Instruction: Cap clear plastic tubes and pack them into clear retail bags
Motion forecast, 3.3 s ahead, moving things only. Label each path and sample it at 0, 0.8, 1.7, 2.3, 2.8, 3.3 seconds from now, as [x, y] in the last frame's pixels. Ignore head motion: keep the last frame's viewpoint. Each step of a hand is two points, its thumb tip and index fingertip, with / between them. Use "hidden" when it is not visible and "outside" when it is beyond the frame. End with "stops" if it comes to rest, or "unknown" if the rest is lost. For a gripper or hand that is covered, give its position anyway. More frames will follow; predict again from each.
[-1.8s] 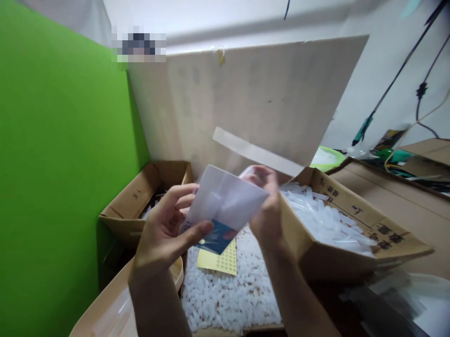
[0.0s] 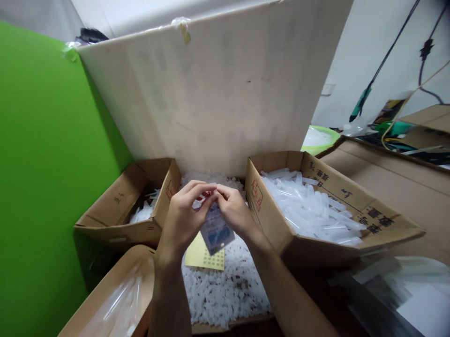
clear retail bag with white and blue printed card: [215, 225] [221, 213] [230, 240] [228, 306] [243, 301] outside
left hand: [216, 193]/[223, 190] [127, 199]/[128, 192] [158, 173]/[159, 177] [242, 316]/[234, 285] [226, 305]/[225, 304] outside
right hand: [210, 191]/[202, 196] [220, 181]/[213, 187] [227, 198]/[218, 203] outside/[244, 282] [266, 321]/[270, 324] outside

